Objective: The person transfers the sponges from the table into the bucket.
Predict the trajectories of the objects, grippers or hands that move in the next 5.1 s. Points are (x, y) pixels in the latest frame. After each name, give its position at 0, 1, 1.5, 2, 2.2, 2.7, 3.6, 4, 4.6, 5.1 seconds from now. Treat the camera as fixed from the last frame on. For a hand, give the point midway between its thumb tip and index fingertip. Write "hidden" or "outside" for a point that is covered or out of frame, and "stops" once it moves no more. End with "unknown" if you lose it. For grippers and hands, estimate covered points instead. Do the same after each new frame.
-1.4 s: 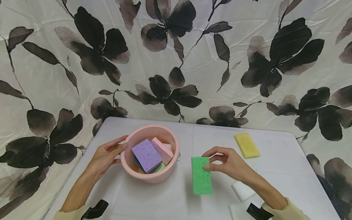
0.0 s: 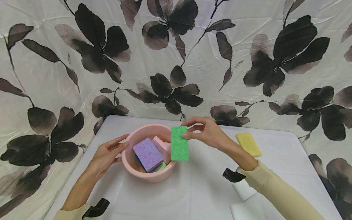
green sponge: (179, 144) (164, 140) (163, 141) (163, 144) stops
right hand: (178, 131) (157, 129) (154, 131) (153, 132) (155, 132) (165, 131) (188, 136) (200, 139) (214, 145) (223, 153)

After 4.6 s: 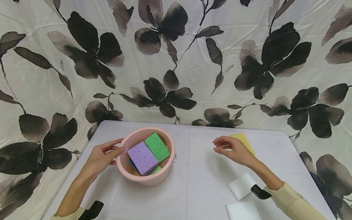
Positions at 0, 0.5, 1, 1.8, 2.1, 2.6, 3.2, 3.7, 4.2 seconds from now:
white sponge: (242, 186) (242, 186) (242, 186) (240, 186) (241, 187) (245, 189) (238, 180) (228, 170) (221, 162)
right hand: (208, 146) (217, 154) (224, 166) (231, 183) (232, 184) (237, 186) (233, 174) (228, 164) (223, 155)

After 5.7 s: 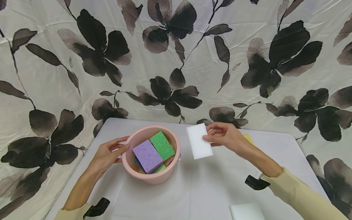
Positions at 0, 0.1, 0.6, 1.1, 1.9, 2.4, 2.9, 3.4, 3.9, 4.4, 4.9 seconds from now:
white sponge: (200, 141) (197, 140) (183, 136) (168, 137) (150, 149) (145, 155) stops
right hand: (199, 135) (197, 134) (183, 130) (168, 131) (150, 142) (142, 148) (147, 142) (161, 136) (175, 134) (191, 132) (202, 134)

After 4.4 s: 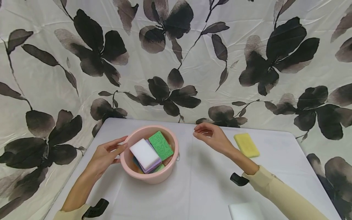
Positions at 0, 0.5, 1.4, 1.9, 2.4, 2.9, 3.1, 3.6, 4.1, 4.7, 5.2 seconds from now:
yellow sponge: (246, 145) (246, 145) (246, 145) (246, 145) (246, 145) (244, 147) (244, 147) (243, 147) (244, 147) (241, 146) (238, 140)
right hand: (189, 133) (200, 134) (221, 136) (229, 136) (236, 135) (242, 139) (243, 142) (242, 142) (245, 141) (241, 140) (239, 135)

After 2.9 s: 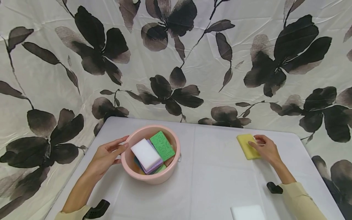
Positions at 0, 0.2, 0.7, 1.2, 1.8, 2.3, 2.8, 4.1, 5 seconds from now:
yellow sponge: (249, 147) (248, 147) (247, 147) (249, 147) (246, 146) (244, 139) (236, 136) (212, 129) (184, 128)
right hand: (245, 138) (246, 141) (245, 141) (248, 140) (245, 140) (242, 134) (236, 131) (213, 123) (186, 122)

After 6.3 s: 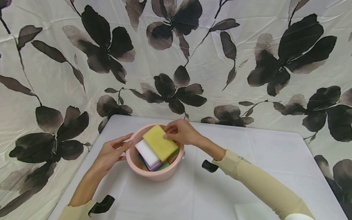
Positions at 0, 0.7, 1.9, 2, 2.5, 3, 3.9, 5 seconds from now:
right hand: (159, 134) (163, 134) (192, 143) (194, 144) (206, 153) (216, 163) (232, 189) (241, 208)

